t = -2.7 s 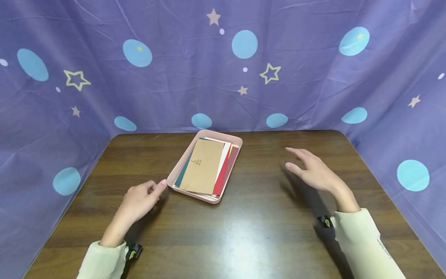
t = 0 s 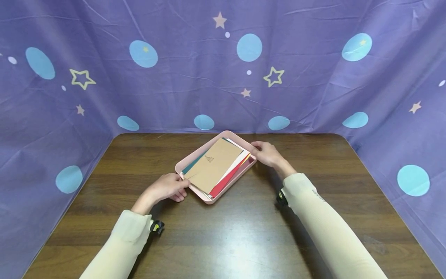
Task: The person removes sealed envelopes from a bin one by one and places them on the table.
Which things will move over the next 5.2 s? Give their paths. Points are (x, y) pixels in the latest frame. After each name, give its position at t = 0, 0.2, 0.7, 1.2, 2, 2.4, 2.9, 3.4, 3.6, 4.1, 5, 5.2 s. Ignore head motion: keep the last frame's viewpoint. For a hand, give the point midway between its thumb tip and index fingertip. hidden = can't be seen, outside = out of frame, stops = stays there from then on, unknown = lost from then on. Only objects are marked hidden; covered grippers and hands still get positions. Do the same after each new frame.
pink plastic tray: (217, 167) (218, 166) (225, 167) (231, 167) (231, 172) (225, 174) (216, 176) (210, 177) stops
tan kraft envelope: (214, 164) (216, 165) (221, 165) (227, 165) (229, 169) (223, 171) (216, 172) (209, 174) stops
dark teal envelope: (212, 163) (214, 163) (220, 163) (226, 163) (230, 167) (225, 169) (217, 170) (210, 172) stops
white envelope: (218, 166) (220, 166) (226, 167) (231, 167) (232, 172) (227, 174) (219, 175) (212, 176) stops
left hand: (183, 187) (183, 185) (187, 181) (190, 175) (190, 172) (184, 172) (176, 173) (169, 176) (168, 176) (172, 165) (182, 172) (183, 173)
right hand: (245, 146) (246, 147) (253, 153) (261, 159) (266, 177) (259, 182) (251, 185) (244, 186) stops

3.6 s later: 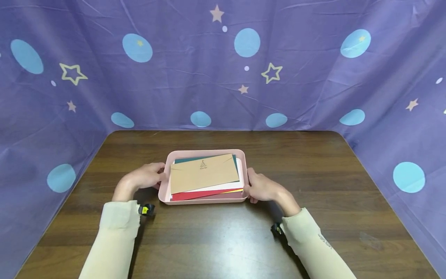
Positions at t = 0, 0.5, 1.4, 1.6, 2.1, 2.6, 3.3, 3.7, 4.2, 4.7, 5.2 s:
tan kraft envelope: (204, 173) (204, 173) (204, 173) (204, 174) (207, 175) (207, 173) (206, 174) (204, 166) (196, 153) (180, 142) (164, 135)
left hand: (164, 174) (168, 163) (178, 171) (180, 171) (181, 174) (178, 173) (176, 176) (175, 164) (168, 146) (150, 135) (135, 127)

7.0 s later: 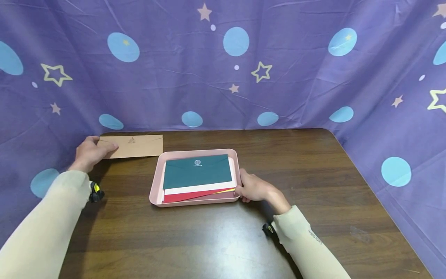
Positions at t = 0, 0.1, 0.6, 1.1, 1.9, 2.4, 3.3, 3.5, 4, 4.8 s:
left hand: (102, 140) (105, 142) (111, 148) (113, 149) (114, 147) (121, 140) (171, 164) (176, 168) stops

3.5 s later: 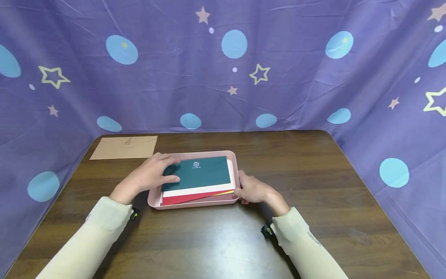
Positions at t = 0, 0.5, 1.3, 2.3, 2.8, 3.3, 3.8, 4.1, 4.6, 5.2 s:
dark teal envelope: (196, 173) (196, 173) (197, 172) (197, 173) (197, 172) (198, 167) (197, 166) (195, 164) (182, 159) (156, 151)
left hand: (175, 170) (175, 171) (176, 171) (172, 166) (171, 164) (172, 162) (170, 157) (167, 156) (154, 147) (125, 140)

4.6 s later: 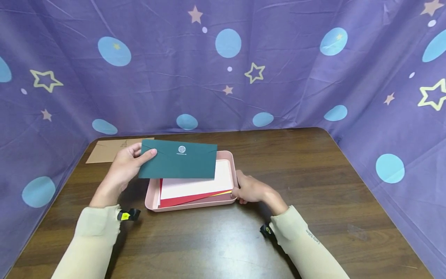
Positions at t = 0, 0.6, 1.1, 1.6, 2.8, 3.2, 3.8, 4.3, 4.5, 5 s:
dark teal envelope: (178, 160) (152, 152) (126, 152) (111, 154) (109, 172) (110, 175) stops
left hand: (149, 149) (120, 143) (91, 143) (76, 145) (79, 161) (73, 163) (79, 172) (84, 175) (85, 175) (92, 175)

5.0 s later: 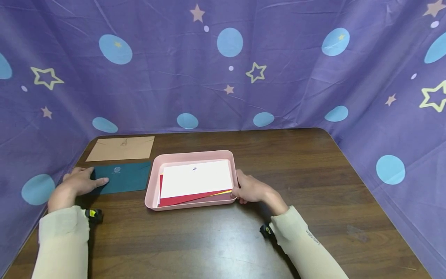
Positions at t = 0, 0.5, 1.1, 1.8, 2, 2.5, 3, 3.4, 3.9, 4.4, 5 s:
left hand: (92, 174) (96, 174) (98, 170) (99, 168) unknown

